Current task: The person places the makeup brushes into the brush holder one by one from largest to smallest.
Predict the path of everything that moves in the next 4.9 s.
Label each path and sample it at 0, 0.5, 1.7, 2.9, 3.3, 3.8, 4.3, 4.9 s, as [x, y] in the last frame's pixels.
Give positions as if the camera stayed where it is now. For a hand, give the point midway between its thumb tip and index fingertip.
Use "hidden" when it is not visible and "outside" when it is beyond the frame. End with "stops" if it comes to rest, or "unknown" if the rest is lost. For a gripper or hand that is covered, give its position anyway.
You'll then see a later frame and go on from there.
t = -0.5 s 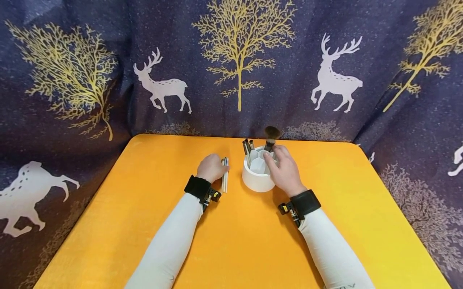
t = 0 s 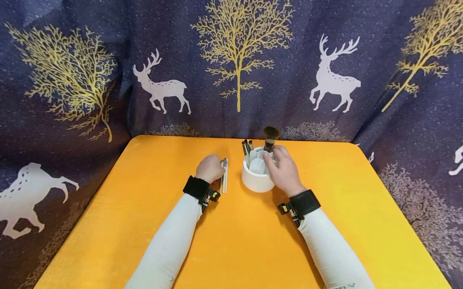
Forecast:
slim makeup brush with brown bristles: [221, 176] [220, 176] [221, 159] [234, 142] [239, 144] [242, 147] [246, 155] [246, 155]
left hand: [219, 172] [220, 172] [220, 155] [232, 140] [236, 141] [240, 144] [235, 137] [224, 139]

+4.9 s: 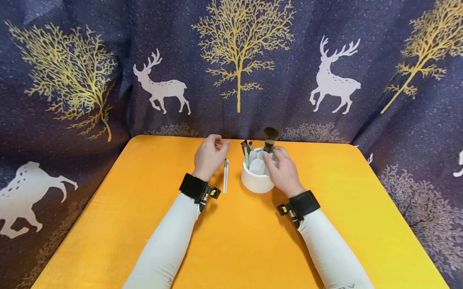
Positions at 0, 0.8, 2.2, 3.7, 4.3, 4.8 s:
left hand: [224, 140] [219, 144] [221, 162] [223, 171] stops

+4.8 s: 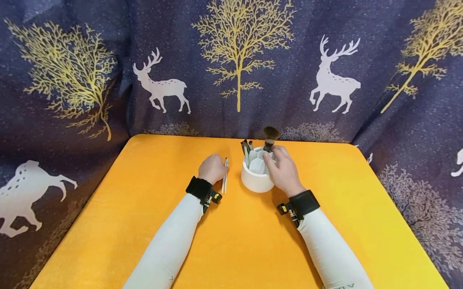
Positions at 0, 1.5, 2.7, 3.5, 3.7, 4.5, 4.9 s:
thin makeup brush with small dark tip: [224, 176] [227, 155] [236, 144] [241, 145] [241, 145] [247, 149] [247, 154]
left hand: [223, 170] [226, 148] [235, 137] [238, 138] [239, 139] [246, 145] [241, 139]

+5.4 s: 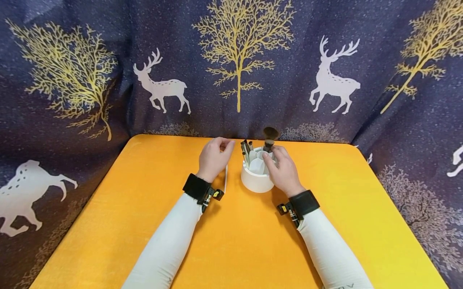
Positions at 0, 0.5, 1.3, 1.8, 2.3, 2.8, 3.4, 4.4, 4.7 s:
thin white makeup brush with pale tip: [226, 177] [226, 177] [226, 177] [227, 176] [226, 177] [224, 176] [224, 175] [229, 164] [230, 156]
left hand: [231, 142] [227, 151] [225, 167] [226, 171] [226, 172] [225, 172] [224, 171] [229, 156] [229, 148]

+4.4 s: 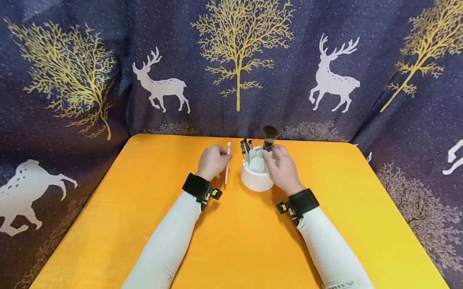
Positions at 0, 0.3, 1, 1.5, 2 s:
thin white makeup brush with pale tip: [228, 163] [229, 155] [231, 139] [235, 139] [242, 144]
left hand: [228, 155] [228, 147] [229, 134] [233, 134] [240, 138]

